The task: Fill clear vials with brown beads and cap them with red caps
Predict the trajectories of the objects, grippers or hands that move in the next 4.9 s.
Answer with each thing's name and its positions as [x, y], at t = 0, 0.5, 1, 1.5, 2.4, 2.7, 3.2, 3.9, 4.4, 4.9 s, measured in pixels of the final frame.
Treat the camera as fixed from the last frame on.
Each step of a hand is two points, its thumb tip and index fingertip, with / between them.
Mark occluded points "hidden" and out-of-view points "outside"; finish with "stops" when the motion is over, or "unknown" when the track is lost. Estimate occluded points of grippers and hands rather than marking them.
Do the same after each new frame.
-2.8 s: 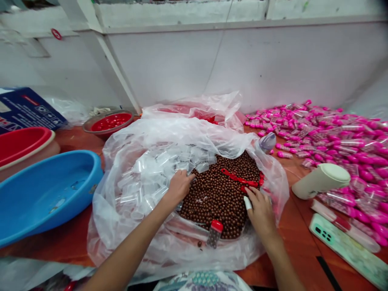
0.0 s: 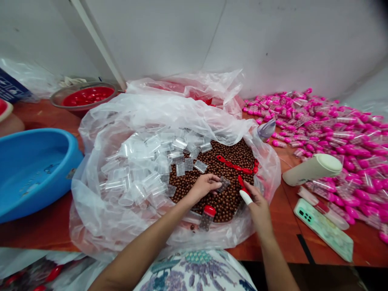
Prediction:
clear vial: [222, 185] [217, 190] [212, 195] [213, 198] [201, 209] [201, 212] [195, 219] stops
red cap with strap: [242, 184] [238, 181] [218, 184] [213, 184] [202, 197] [201, 201] [198, 207] stops
clear vial: [200, 166] [200, 166] [200, 166] [200, 166] [200, 166] [200, 166] [200, 167] [204, 179] [213, 176] [217, 178]
red cap with strap: hidden hidden hidden hidden hidden hidden [222, 159] [225, 165] [241, 179] [239, 181]
left hand: [223, 185]/[221, 183] [216, 192]/[218, 184] [214, 199]/[217, 191] [212, 196]/[214, 191] [202, 188]/[210, 197] [200, 193]/[209, 201] [197, 174]/[203, 166] [205, 179]/[207, 175] [217, 176]/[218, 174] [218, 178]/[220, 175]
right hand: [243, 192]/[244, 181] [238, 190]/[239, 178] [221, 193]/[220, 182] [213, 202]/[215, 182] [208, 212]/[205, 190] [208, 214]/[201, 196] [206, 223]/[203, 195] [230, 174]/[226, 165] [241, 186]/[242, 177] [239, 187]/[242, 175]

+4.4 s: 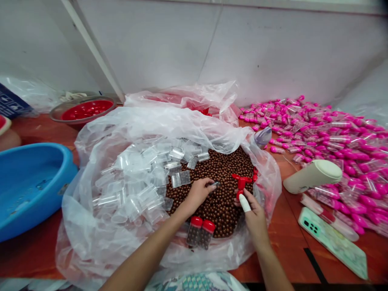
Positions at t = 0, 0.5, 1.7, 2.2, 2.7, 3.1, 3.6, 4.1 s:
clear vial: [213, 187] [217, 189] [211, 199] [212, 204] [206, 210] [206, 213] [208, 216] [203, 223]
red cap with strap: [241, 189] [239, 191] [216, 192] [216, 193] [211, 198] [213, 200] [210, 203] [207, 209]
left hand: [216, 187]/[217, 184] [218, 189]/[219, 185] [210, 203]/[212, 195] [207, 198]/[212, 199] [202, 192]/[211, 200] [202, 193]/[215, 196] [206, 196]/[214, 206] [197, 195]/[206, 194]
right hand: [242, 197]/[242, 187] [239, 198]/[242, 184] [228, 206]/[217, 188] [210, 213]/[214, 192] [211, 218]/[217, 193] [216, 209]/[224, 186] [208, 222]/[209, 197] [202, 235]/[204, 205]

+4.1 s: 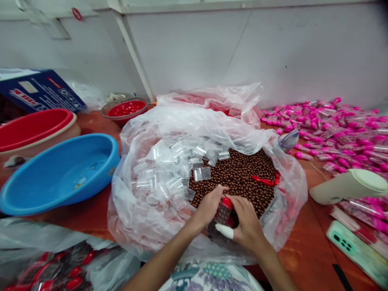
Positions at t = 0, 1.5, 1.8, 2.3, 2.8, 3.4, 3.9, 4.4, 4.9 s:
clear vial: [222, 214] [214, 229] stops
red cap with strap: [227, 202] [219, 219] stops
clear vial: hidden [236, 184] [237, 183] [237, 193] [233, 196] [229, 200] [231, 203] stops
red cap with strap: hidden [266, 188] [265, 187] [248, 180] [234, 184] [232, 189] [233, 193] stops
left hand: [220, 187]/[227, 188] [240, 190]/[241, 178] [241, 190]/[241, 177] [242, 199]/[240, 186] [236, 202]/[234, 189] [231, 207]/[233, 195] [232, 210]/[233, 198] [232, 210]/[232, 197] [226, 194]/[230, 195]
right hand: [223, 224]/[226, 197] [265, 197]/[266, 188] [264, 196]/[265, 187] [253, 191]/[251, 182] [232, 207]/[236, 184] [240, 204]/[233, 193] [243, 206]/[238, 196] [242, 211]/[235, 196] [228, 216]/[232, 193]

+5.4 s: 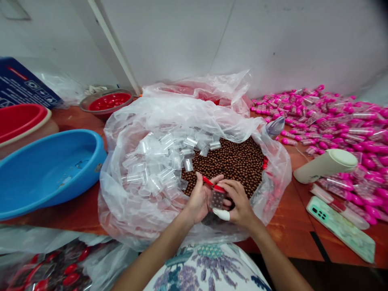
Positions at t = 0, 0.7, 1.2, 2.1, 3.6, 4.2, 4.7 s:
clear vial: [217, 199] [212, 198] [211, 201] [205, 190] stops
clear vial: hidden hidden hidden [208, 167] [224, 170] [226, 180] [227, 183]
red cap with strap: [265, 163] [265, 163] [265, 163] [262, 157] [246, 172] [235, 174] [237, 176]
left hand: [201, 173]/[224, 177] [212, 177]/[222, 188] [213, 181]/[220, 179] [206, 171]/[211, 162] [225, 175]/[225, 165] [228, 187]/[229, 175] [228, 189]/[229, 177]
right hand: [218, 207]/[219, 186] [216, 206]/[216, 179] [215, 208]/[216, 185] [267, 167]/[262, 158] [247, 177]/[247, 167] [240, 181]/[237, 171] [242, 182]/[238, 173]

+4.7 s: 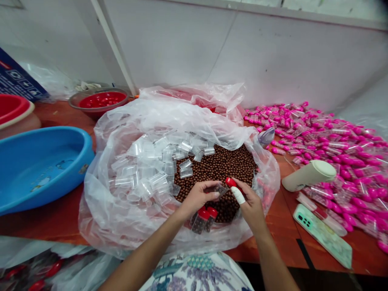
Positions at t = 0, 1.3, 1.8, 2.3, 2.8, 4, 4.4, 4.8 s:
bead-filled vial with red cap: [210, 219] [210, 219] [210, 219] [210, 219] [210, 219] [208, 208] [209, 212] [145, 235]
clear vial: [220, 190] [213, 202] [211, 202] [212, 206] [186, 212] hidden hidden hidden
red cap with strap: [230, 183] [215, 191] [215, 190] [214, 195] [190, 205] hidden hidden hidden
bunch of filled red-capped vials: hidden hidden hidden hidden hidden [202, 204] [203, 208] [141, 239]
left hand: [221, 196]/[223, 183] [212, 181]/[225, 192] [207, 180]/[224, 191] [214, 187]/[220, 187] [203, 207]/[196, 206] [201, 216]/[197, 197] [202, 221]/[199, 194] [137, 253]/[144, 217]
right hand: [235, 189]/[232, 180] [215, 212]/[220, 185] [214, 209]/[219, 185] [211, 213]/[214, 191] [226, 215]/[222, 210] [207, 214]/[209, 193] [212, 219]/[211, 197] [158, 241]/[149, 216]

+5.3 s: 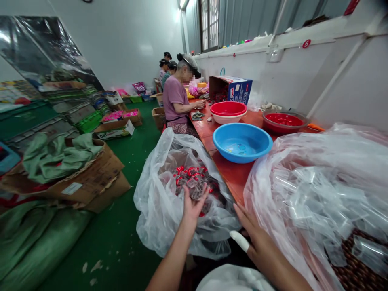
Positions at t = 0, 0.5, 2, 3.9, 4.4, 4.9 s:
left hand: [188, 186]/[198, 182] [251, 201]/[257, 201] outside outside unknown

